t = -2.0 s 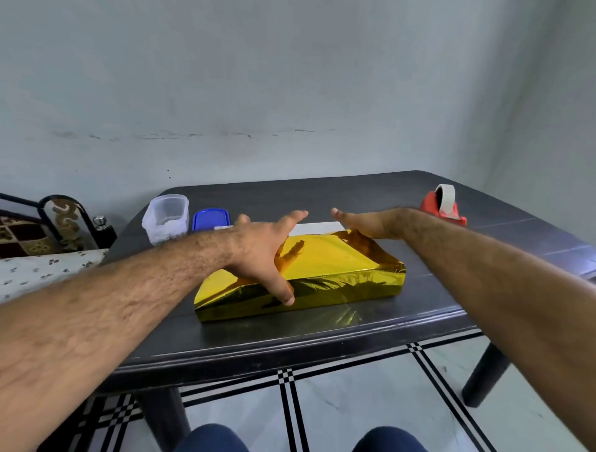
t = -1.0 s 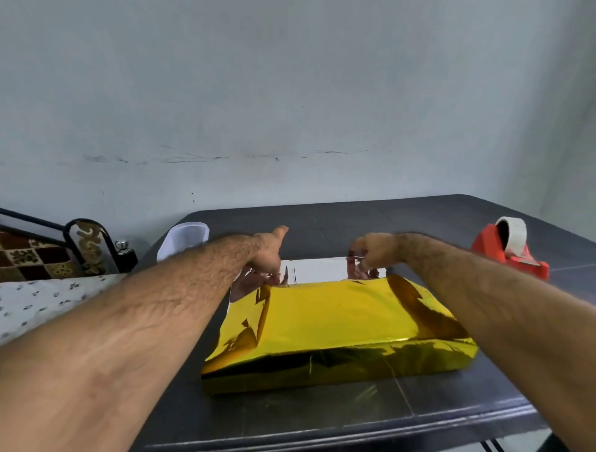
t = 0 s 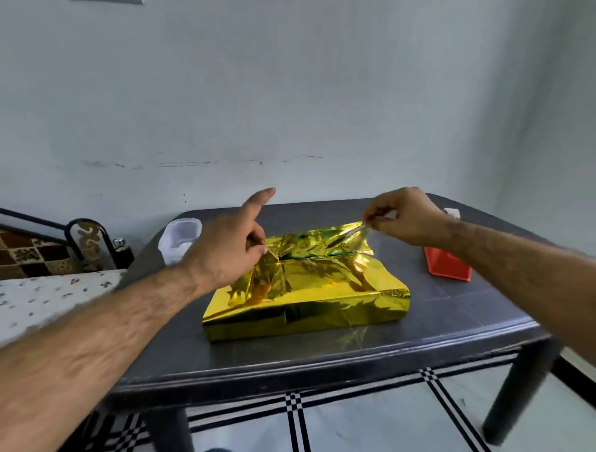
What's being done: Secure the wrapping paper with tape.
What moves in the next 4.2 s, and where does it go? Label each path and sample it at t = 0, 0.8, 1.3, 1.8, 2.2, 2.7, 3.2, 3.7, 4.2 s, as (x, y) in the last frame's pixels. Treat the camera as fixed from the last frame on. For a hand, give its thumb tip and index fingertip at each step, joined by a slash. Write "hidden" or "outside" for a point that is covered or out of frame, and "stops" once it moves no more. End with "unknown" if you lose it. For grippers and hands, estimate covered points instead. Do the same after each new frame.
gold foil wrapping paper: (307, 284) (289, 292) (295, 291) (294, 293) (294, 282) (298, 281) (305, 297) stops
left hand: (267, 248)/(271, 188) (285, 234)/(293, 187) (272, 237)/(276, 202) (282, 241)/(285, 202) (286, 231)/(295, 186) (286, 246)/(294, 194) (261, 264)/(280, 236) (251, 278)/(280, 262) (290, 326)/(298, 270)
right hand: (376, 225)/(367, 220) (301, 322)/(293, 262) (306, 324)/(302, 267) (282, 309)/(293, 258) (272, 322)/(290, 257) (304, 274)/(315, 260) (355, 265)/(346, 268) (325, 329)/(328, 267) (324, 325)/(321, 292)

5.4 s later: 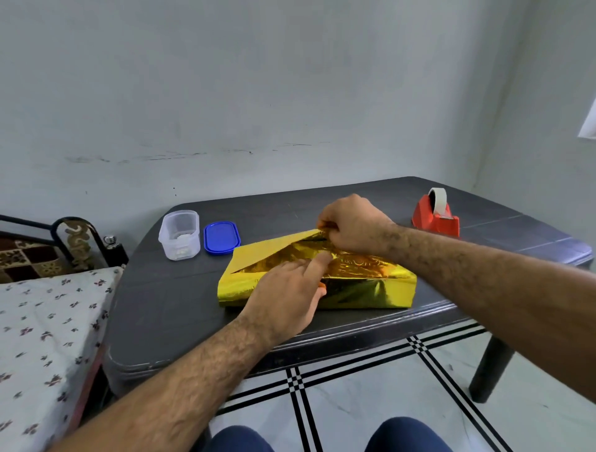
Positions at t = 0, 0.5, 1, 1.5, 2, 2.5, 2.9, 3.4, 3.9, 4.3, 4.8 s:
gold foil wrapping paper: (315, 261) (340, 264) (349, 256) (347, 257) (339, 256) (338, 251) (346, 249) (346, 260) (352, 249) (325, 245) (325, 253)
left hand: (328, 292)/(329, 252) (353, 315)/(339, 241) (348, 304)/(353, 221) (352, 292)/(357, 213) (360, 287)/(349, 221) (373, 265)/(342, 212) (370, 261)/(346, 222) (367, 276)/(349, 228) (365, 259)/(347, 240) (363, 266)/(340, 248) (346, 283)/(322, 224)
right hand: (333, 227)/(319, 230) (339, 205)/(322, 209) (341, 190)/(325, 192) (337, 198)/(330, 197) (332, 213)/(329, 212) (338, 210)/(335, 207) (342, 219)/(343, 219) (338, 226)/(337, 224) (340, 200)/(335, 195) (345, 220)/(335, 222) (339, 251)/(341, 253)

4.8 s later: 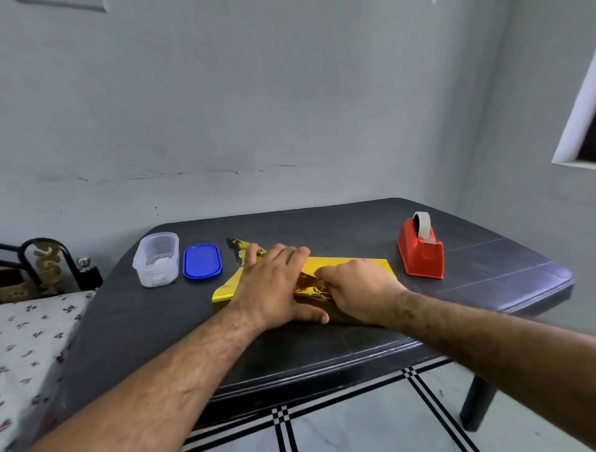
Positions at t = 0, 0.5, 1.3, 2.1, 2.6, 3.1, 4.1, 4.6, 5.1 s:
left hand: (329, 315)/(304, 251) (297, 310)/(287, 271) (320, 303)/(321, 272) (324, 300)/(309, 282) stops
right hand: (322, 281)/(324, 283) (329, 308)/(326, 283) (326, 309)/(327, 272) (346, 297)/(347, 286) (437, 234)/(437, 243) (432, 245)/(434, 241) (428, 247)/(445, 261) (422, 252)/(441, 259) (415, 265)/(418, 265)

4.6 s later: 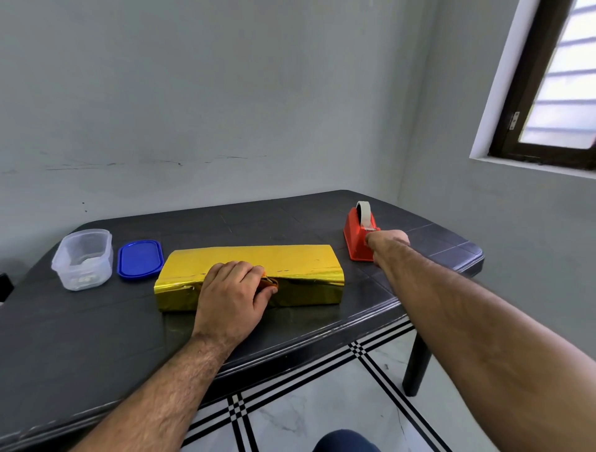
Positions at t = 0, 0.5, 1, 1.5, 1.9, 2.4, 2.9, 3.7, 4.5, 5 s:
piece of clear tape: hidden (359, 248) (293, 205) (267, 223) (266, 227) (237, 239) (242, 229) (255, 277) (250, 282) hidden
left hand: (271, 289)/(256, 272) (272, 289)/(258, 273) (266, 276)/(256, 258) (255, 243)/(252, 228) (265, 240)/(264, 242) (239, 247)/(237, 257) (238, 243)/(242, 253) (251, 277)/(255, 284) (249, 287)/(250, 305) (246, 286)/(242, 266)
right hand: (363, 237)/(380, 243) (357, 250)/(360, 250) (296, 213)/(292, 214) (270, 251)/(268, 233) (271, 253)/(266, 233) (262, 289)/(256, 259) (269, 284)/(261, 258) (268, 283)/(251, 259) (247, 279)/(254, 268) (253, 291)/(261, 266)

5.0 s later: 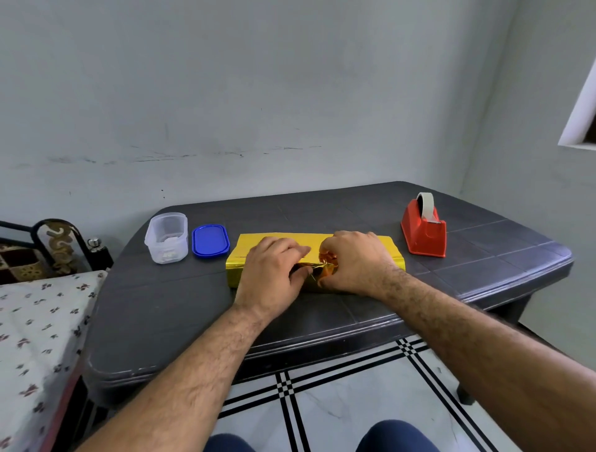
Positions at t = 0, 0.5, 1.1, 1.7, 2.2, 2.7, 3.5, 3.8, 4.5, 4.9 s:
gold foil wrapping paper: (314, 254) (312, 253) (323, 245) (323, 245) (323, 245) (323, 245) (323, 245) (323, 245) (339, 256) (339, 254)
piece of clear tape: hidden hidden hidden hidden (436, 227) (429, 227) (379, 215) (365, 223) (354, 249) (345, 259)
left hand: (307, 269)/(304, 251) (311, 273)/(303, 249) (376, 218)/(377, 217) (417, 227)/(411, 221) (422, 229)/(409, 226) (417, 202)/(419, 208) (371, 211)/(366, 213) (360, 220)/(357, 220) (344, 247)/(342, 249) (338, 257)/(336, 258)
right hand: (314, 275)/(321, 252) (321, 274)/(329, 255) (437, 222)/(440, 231) (429, 220)/(433, 217) (435, 227)/(441, 231) (429, 223)/(432, 223) (379, 214)/(382, 216) (372, 226)/(384, 233) (373, 268)/(364, 259) (374, 267)/(367, 257)

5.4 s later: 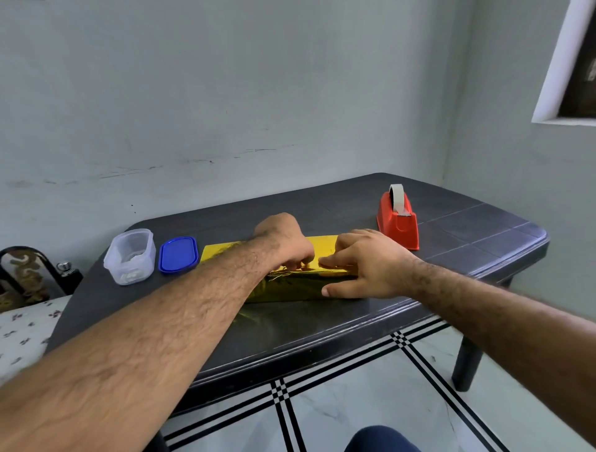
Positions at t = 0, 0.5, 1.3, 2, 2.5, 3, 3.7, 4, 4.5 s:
gold foil wrapping paper: (287, 265) (285, 266) (275, 265) (285, 251) stops
piece of clear tape: hidden hidden hidden hidden hidden (403, 212) (405, 223) (398, 222) (340, 155)
left hand: (309, 256)/(297, 258) (283, 257)/(303, 262) (285, 262)/(314, 259) (331, 208)/(345, 206) (397, 226)/(384, 220) (398, 228)/(382, 221) (397, 228)/(379, 220) (374, 218)/(378, 221) (335, 170)/(337, 164)
right hand: (323, 285)/(318, 260) (324, 286)/(317, 259) (323, 290)/(316, 262) (385, 197)/(389, 215) (406, 215)/(411, 214) (404, 209)/(411, 212) (407, 218)/(419, 218) (394, 219)/(402, 218) (342, 165)/(341, 166)

